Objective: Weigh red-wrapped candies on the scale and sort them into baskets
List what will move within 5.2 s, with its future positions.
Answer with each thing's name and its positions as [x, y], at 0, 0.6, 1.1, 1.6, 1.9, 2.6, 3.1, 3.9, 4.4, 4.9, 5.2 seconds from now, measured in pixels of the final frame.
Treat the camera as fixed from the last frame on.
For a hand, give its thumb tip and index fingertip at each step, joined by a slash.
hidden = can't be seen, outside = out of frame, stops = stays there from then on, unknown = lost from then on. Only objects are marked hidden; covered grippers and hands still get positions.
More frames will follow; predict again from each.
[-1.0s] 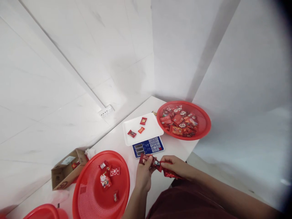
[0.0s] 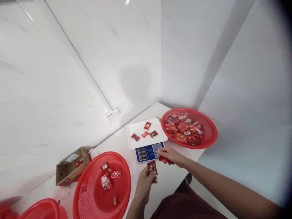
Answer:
red and gold candy packet: [165, 160] [178, 181] [174, 174] [176, 173] [174, 168] [170, 159] [167, 158] [171, 170] [166, 156] stops
maroon and white candy packet: [152, 167] [163, 169] [160, 162] [161, 162] [162, 164] [156, 167] [169, 175] [164, 177] [165, 173] [167, 171] [165, 174]
left hand: [156, 171]/[157, 169] [160, 167]/[162, 169] [154, 159]/[157, 168] [153, 157]/[157, 166] [155, 157]/[161, 163] [155, 162]/[154, 160] [168, 161]/[168, 169] [168, 162]/[166, 171] [164, 157]/[167, 163] [166, 159]/[167, 159] [164, 160]/[166, 163]
right hand: [156, 150]/[158, 155] [167, 170]/[171, 175] [164, 163]/[168, 169] [166, 162]/[169, 168] [169, 164]/[165, 165] [171, 153]/[167, 149] [170, 155]/[165, 149] [167, 160]/[167, 163] [168, 155]/[168, 158] [168, 155]/[169, 159] [167, 155]/[168, 161]

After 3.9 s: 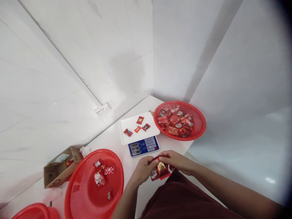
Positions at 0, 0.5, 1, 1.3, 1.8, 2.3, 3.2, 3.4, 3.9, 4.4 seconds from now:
red and gold candy packet: [162, 167] [157, 153] [157, 153] [156, 155] [146, 137] [141, 131] stops
maroon and white candy packet: [155, 174] [156, 170] [158, 167] [155, 170] [149, 172] [154, 171] [146, 157] [136, 139] [134, 134] [134, 134]
left hand: [158, 159]/[157, 167] [154, 154]/[158, 159] [157, 156]/[158, 155] [155, 157]/[157, 159] [146, 167]/[146, 164] [154, 167]/[151, 166] [142, 156]/[142, 160] [135, 143]/[134, 143] [157, 164]/[158, 165] [157, 164]/[158, 165]
right hand: [158, 157]/[158, 160] [159, 151]/[159, 154] [159, 151]/[160, 154] [158, 152]/[159, 157] [151, 140]/[151, 142] [158, 168]/[158, 171] [158, 168]/[161, 170] [159, 166]/[161, 168] [158, 169]/[152, 158] [157, 171]/[151, 156]

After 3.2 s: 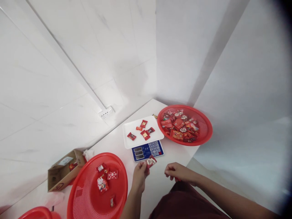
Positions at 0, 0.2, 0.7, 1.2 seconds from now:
maroon and white candy packet: [151, 161] [140, 142] [139, 137] [139, 137]
left hand: [147, 161]/[146, 165] [140, 147]/[138, 147] [162, 170]/[163, 170] [162, 169]/[163, 171]
right hand: [164, 173]/[166, 176] [165, 172]/[166, 174] [163, 175]/[157, 163] [163, 177]/[155, 161]

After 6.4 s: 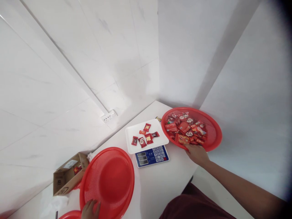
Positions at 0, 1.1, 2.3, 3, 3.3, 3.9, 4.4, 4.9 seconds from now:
small orange-red candy: [142, 132] [142, 132] [142, 132] [142, 132] [142, 132] [142, 132] [144, 135] [142, 162]
dark red candy: [135, 141] [127, 144] hidden [120, 159] stops
red and gold candy packet: [149, 139] [149, 139] [149, 139] [149, 136] [138, 146] [127, 166] [116, 185] [116, 185]
maroon and white candy packet: [142, 142] [142, 142] [121, 159] [110, 180] stops
red plastic basket: [108, 184] [109, 165] stops
left hand: [98, 204]/[99, 202] [127, 146]/[128, 140] [121, 157]/[120, 153] [152, 139]/[149, 131] [139, 147]/[139, 142] [123, 172]/[111, 169] [135, 162]/[128, 157] [138, 155]/[144, 153]
right hand: [186, 149]/[185, 146] [189, 149]/[183, 145] [176, 145]/[173, 138] [159, 135]/[155, 134] [159, 136]/[156, 136] [143, 135]/[141, 128] [146, 135]/[144, 136] [144, 173]/[136, 160]

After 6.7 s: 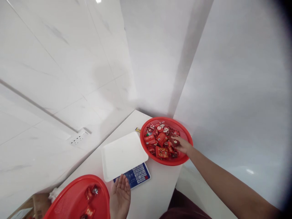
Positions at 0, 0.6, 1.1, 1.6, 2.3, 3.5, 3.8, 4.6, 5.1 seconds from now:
small orange-red candy: hidden [137, 170] [130, 167] [116, 154] stops
large maroon candy packet: [175, 142] [145, 163] [149, 165] [138, 170] [135, 175] [116, 167] stops
small red and white candy: hidden hidden hidden hidden hidden [142, 173] [140, 178] [127, 170] [122, 163]
orange-red candy with yellow print: hidden hidden hidden hidden hidden hidden hidden [149, 172] [142, 174]
slim red patterned candy: hidden hidden hidden hidden hidden [153, 178] [153, 182] [156, 180] [153, 188]
left hand: [119, 181]/[121, 176] [139, 169]/[138, 166] [127, 171]/[125, 166] [140, 175]/[133, 164] [139, 181]/[136, 171] [125, 173]/[126, 169] [137, 179]/[138, 174] [129, 171]/[124, 170] [140, 179]/[144, 181]
right hand: [171, 138]/[171, 135] [143, 159]/[140, 159] [146, 159]/[144, 160] [138, 166]/[136, 161] [138, 166]/[143, 166] [142, 166]/[138, 163] [139, 172]/[136, 164] [144, 169]/[143, 164] [138, 181]/[135, 166]

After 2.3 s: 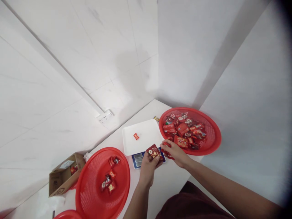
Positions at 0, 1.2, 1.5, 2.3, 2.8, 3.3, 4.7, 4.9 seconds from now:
large maroon candy packet: [154, 153] [135, 145] stops
small red and white candy: hidden [162, 151] [160, 154] [148, 147] [143, 141] stops
orange-red candy with yellow print: hidden hidden hidden [166, 154] [159, 154] [158, 153] [148, 134] [148, 134]
slim red patterned candy: hidden [172, 158] [171, 161] [174, 161] [172, 166] [173, 164] [158, 154] [157, 154]
left hand: [159, 156]/[156, 149] [145, 148]/[145, 147] [158, 154]/[158, 151] [150, 148]/[145, 147] [160, 155]/[163, 158] [158, 152]/[156, 150] [162, 155]/[160, 155] [160, 156]/[158, 155]
right hand: [159, 144]/[163, 146] [162, 146]/[158, 144] [159, 150]/[155, 144] [164, 149]/[162, 146] [158, 157]/[155, 145] [157, 155]/[157, 157] [154, 145]/[151, 139] [155, 151]/[155, 153]

